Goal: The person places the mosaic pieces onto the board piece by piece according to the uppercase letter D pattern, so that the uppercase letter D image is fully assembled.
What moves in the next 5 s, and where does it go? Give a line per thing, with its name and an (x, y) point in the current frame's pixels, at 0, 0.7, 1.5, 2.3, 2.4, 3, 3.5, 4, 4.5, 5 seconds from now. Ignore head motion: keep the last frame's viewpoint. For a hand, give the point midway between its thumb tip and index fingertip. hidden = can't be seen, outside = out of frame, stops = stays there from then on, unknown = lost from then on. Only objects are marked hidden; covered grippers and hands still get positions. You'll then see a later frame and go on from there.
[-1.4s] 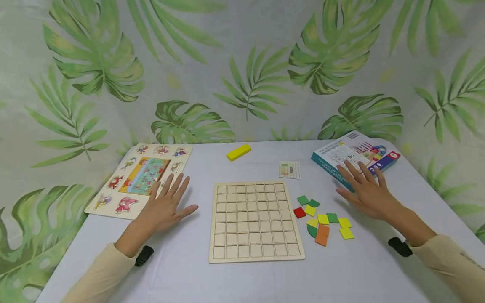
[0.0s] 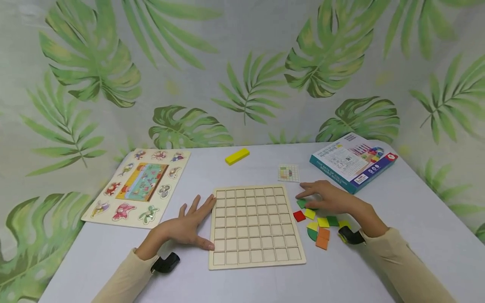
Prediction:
green square tile: (302, 203) (303, 203) (302, 203) (273, 195) (268, 194) (242, 196) (231, 199) stops
right hand: (303, 202) (304, 203) (303, 201) (276, 192) (271, 191) (245, 192) (235, 197) (234, 199) (236, 203) (245, 199)

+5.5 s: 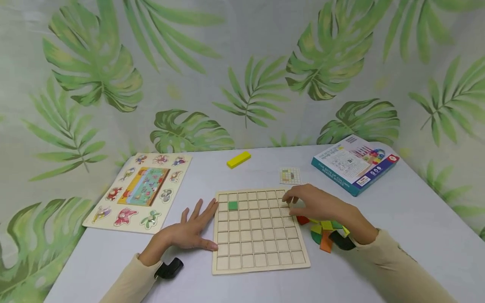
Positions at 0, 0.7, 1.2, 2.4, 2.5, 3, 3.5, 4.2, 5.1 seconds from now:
green square tile: (336, 225) (336, 225) (336, 224) (331, 213) (328, 210) (302, 205) (278, 203) (258, 199) (243, 205)
right hand: (289, 209) (335, 222) (337, 226) (331, 215) (328, 213) (304, 207) (279, 204) (260, 199) (246, 206)

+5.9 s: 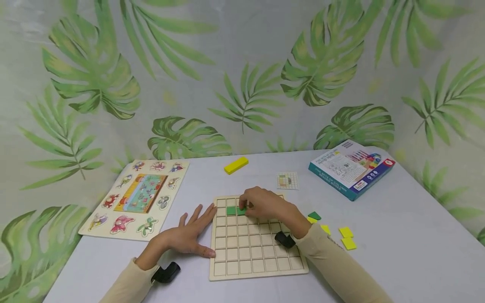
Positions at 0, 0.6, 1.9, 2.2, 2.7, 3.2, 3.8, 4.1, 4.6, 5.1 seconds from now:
yellow square tile: (312, 221) (312, 221) (312, 221) (312, 221) (310, 221) (311, 222) (311, 220) (311, 220) (309, 219) (297, 212)
right hand: (246, 212) (246, 213) (289, 218) (300, 222) (308, 225) (309, 224) (310, 223) (311, 222) (309, 221) (296, 215)

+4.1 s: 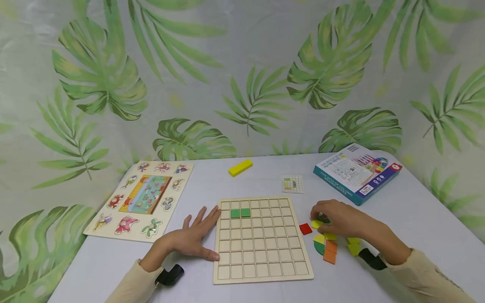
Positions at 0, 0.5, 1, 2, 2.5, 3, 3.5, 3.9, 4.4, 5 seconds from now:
yellow square tile: (317, 224) (314, 223) (303, 216) (267, 211) (258, 212) (256, 212) (254, 212) (254, 212) (254, 212) hidden
right hand: (316, 226) (314, 225) (301, 219) (268, 211) (260, 213) stops

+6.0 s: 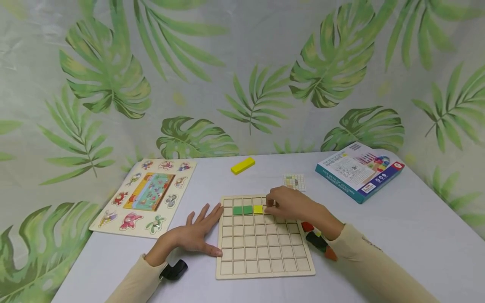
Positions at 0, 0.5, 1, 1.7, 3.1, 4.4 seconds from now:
yellow square tile: (354, 234) (354, 234) (354, 234) (354, 234) (356, 236) (328, 214)
right hand: (270, 211) (298, 215) (327, 227) (351, 233) (358, 235) (328, 213)

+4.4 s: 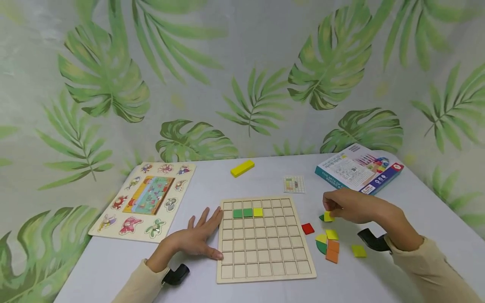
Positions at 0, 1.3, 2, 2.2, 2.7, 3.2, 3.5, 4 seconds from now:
yellow square tile: (328, 216) (243, 219) (238, 222) stops
right hand: (328, 215) (246, 216) (243, 219) (247, 227) (244, 228) (242, 222) (245, 219) (266, 215)

